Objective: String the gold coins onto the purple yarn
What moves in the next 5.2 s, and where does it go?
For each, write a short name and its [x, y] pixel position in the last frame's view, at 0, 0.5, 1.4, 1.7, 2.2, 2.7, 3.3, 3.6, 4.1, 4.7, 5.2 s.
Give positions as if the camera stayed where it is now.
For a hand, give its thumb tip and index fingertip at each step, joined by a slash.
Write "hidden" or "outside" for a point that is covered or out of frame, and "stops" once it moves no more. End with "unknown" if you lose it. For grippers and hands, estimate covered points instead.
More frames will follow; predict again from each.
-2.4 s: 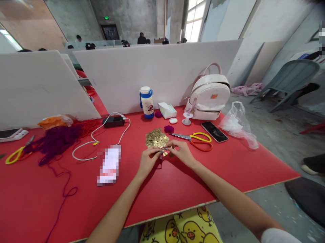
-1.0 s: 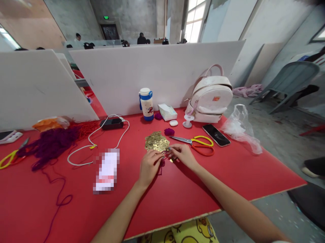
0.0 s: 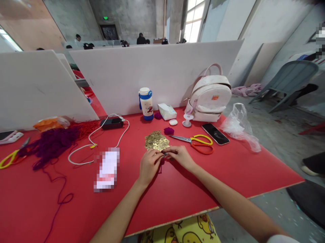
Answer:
purple yarn strand: [162, 163] [167, 157] [175, 132] [167, 147] [163, 154] [163, 153] [187, 149] [187, 146] [164, 147] [163, 154] [163, 157]
small bunch of gold coins: [165, 154] [158, 152] [163, 158] [159, 153] [155, 151] [156, 151] [154, 149] [155, 149] [155, 149] [160, 152] [160, 153]
left hand: [163, 156]/[166, 156] [156, 150]/[158, 149] [163, 156]/[164, 154] [161, 152]/[160, 150] [157, 150]/[156, 148] [157, 151]/[157, 149] [153, 150]/[155, 148] [153, 150]/[155, 148] [155, 150]/[156, 146] [160, 154]/[160, 151] [159, 154]/[156, 151]
right hand: [167, 153]/[163, 152] [183, 135]/[183, 137] [201, 108]/[197, 108] [175, 130]/[176, 124] [171, 152]/[174, 160] [160, 166]/[158, 164] [266, 143]/[257, 163] [261, 131]/[245, 132] [168, 145]/[168, 143] [168, 146]/[170, 147] [168, 145]/[170, 147]

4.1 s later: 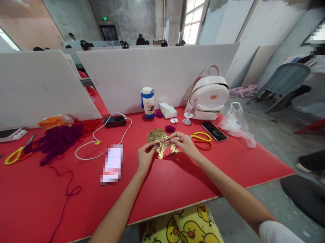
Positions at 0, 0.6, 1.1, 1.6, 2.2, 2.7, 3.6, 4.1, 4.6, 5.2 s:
purple yarn strand: [166, 143] [165, 150] [165, 152] [164, 152] [165, 153] [166, 155] [165, 154] [165, 153] [166, 155] [166, 155]
small bunch of gold coins: [157, 145] [162, 148] [162, 148] [163, 147] [164, 147] stops
left hand: [157, 146]/[158, 142] [162, 149]/[162, 147] [161, 149]/[159, 147] [161, 148]/[161, 147] [161, 150]/[163, 149] [163, 151]/[164, 150] [163, 151]/[162, 149] [163, 150]/[156, 147] stops
right hand: [170, 140]/[169, 139] [169, 142]/[172, 142] [170, 141]/[171, 143] [169, 142]/[168, 141] [169, 146]/[170, 142] [168, 147]/[169, 145] [167, 148]/[169, 145] [166, 150]/[166, 145] [167, 147]/[166, 148] [166, 148]/[164, 144]

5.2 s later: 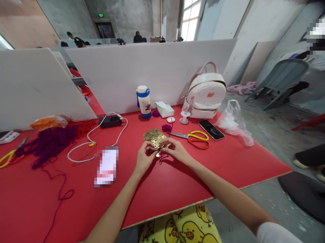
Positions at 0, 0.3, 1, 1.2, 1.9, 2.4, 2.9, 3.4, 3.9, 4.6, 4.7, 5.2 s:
purple yarn strand: [162, 156] [161, 158] [161, 158] [162, 158] [164, 150] [175, 139] [161, 148] [163, 146] [164, 150] stops
small bunch of gold coins: [160, 150] [159, 152] [159, 153] [160, 153] [157, 151] [157, 152] [156, 150] [159, 152] [162, 155] [163, 157] [163, 161] [161, 158]
left hand: [159, 151]/[154, 148] [160, 153]/[156, 149] [160, 153]/[156, 149] [160, 153]/[155, 149] [158, 152]/[154, 148] [157, 152]/[153, 148] [157, 150]/[152, 148] [160, 149]/[161, 149] [163, 152]/[166, 153] [163, 153]/[167, 152] [166, 156]/[164, 156] [162, 152]/[169, 157]
right hand: [162, 149]/[160, 144] [161, 151]/[159, 149] [161, 150]/[160, 150] [161, 150]/[158, 150] [178, 131]/[179, 133] [202, 122]/[201, 123] [160, 155]/[160, 158] [169, 141]/[170, 150] [166, 145]/[166, 154] [167, 143]/[170, 151] stops

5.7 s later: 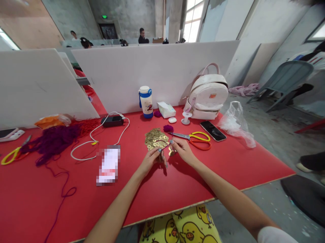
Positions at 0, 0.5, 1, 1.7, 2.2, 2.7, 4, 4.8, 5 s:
purple yarn strand: [166, 147] [165, 154] [162, 155] [160, 150] [160, 150] [162, 143] [163, 148] [161, 146] [161, 146]
small bunch of gold coins: [160, 156] [159, 156] [159, 157] [154, 154] [156, 156] [155, 155] [160, 153] [157, 153] [157, 153]
left hand: [162, 149]/[162, 156] [161, 149]/[161, 156] [162, 152]/[162, 159] [157, 146]/[158, 152] [158, 147]/[161, 151] [158, 147]/[158, 151] [161, 151]/[164, 151] [157, 148]/[160, 150] [157, 148]/[160, 149]
right hand: [171, 141]/[173, 150] [170, 141]/[163, 144] [165, 152]/[163, 152] [164, 151]/[164, 156] [163, 153]/[162, 155] [170, 140]/[164, 140] [167, 146]/[165, 146] [169, 143]/[170, 145] [168, 143]/[169, 145]

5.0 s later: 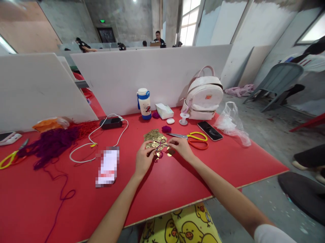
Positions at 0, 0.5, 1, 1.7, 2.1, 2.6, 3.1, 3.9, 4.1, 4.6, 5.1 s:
purple yarn strand: [160, 146] [162, 149] [161, 148] [162, 148] [161, 150] [161, 148] [161, 148] [160, 151] [160, 151] [163, 130] [165, 125]
left hand: [156, 149]/[159, 150] [160, 152]/[164, 154] [160, 151]/[163, 154] [158, 150]/[161, 152] [159, 151]/[162, 152] [161, 152]/[164, 153] [160, 152]/[163, 153] [161, 152]/[164, 152] [159, 150]/[163, 151] [158, 149]/[160, 151] [157, 150]/[160, 150]
right hand: [167, 144]/[168, 146] [166, 145]/[163, 143] [166, 143]/[163, 141] [166, 142]/[166, 142] [166, 143]/[165, 143] [164, 147]/[162, 144] [162, 151]/[159, 149] [162, 150]/[160, 150] [160, 145]/[160, 147] [172, 97]/[172, 104] [190, 85]/[181, 96]

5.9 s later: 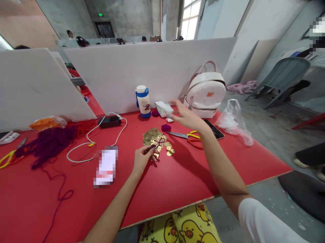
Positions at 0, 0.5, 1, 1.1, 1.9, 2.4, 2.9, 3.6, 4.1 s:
purple yarn strand: [159, 143] [162, 148] [175, 136] [177, 136] [160, 144] [160, 153] [162, 156] [161, 150] [160, 146]
left hand: [157, 148]/[156, 150] [154, 146]/[154, 146] [152, 145]/[152, 147] [152, 145]/[152, 147] [158, 149]/[157, 152] [158, 149]/[160, 150] [157, 149]/[158, 148] [156, 149]/[155, 143] [158, 151]/[157, 143]
right hand: [170, 112]/[170, 100] [163, 154]/[166, 163] [220, 133]/[219, 142] [228, 133]/[226, 143] [164, 143]/[165, 142] [162, 143]/[162, 144] [164, 141]/[165, 143] [162, 143]/[161, 143] [163, 141]/[163, 141]

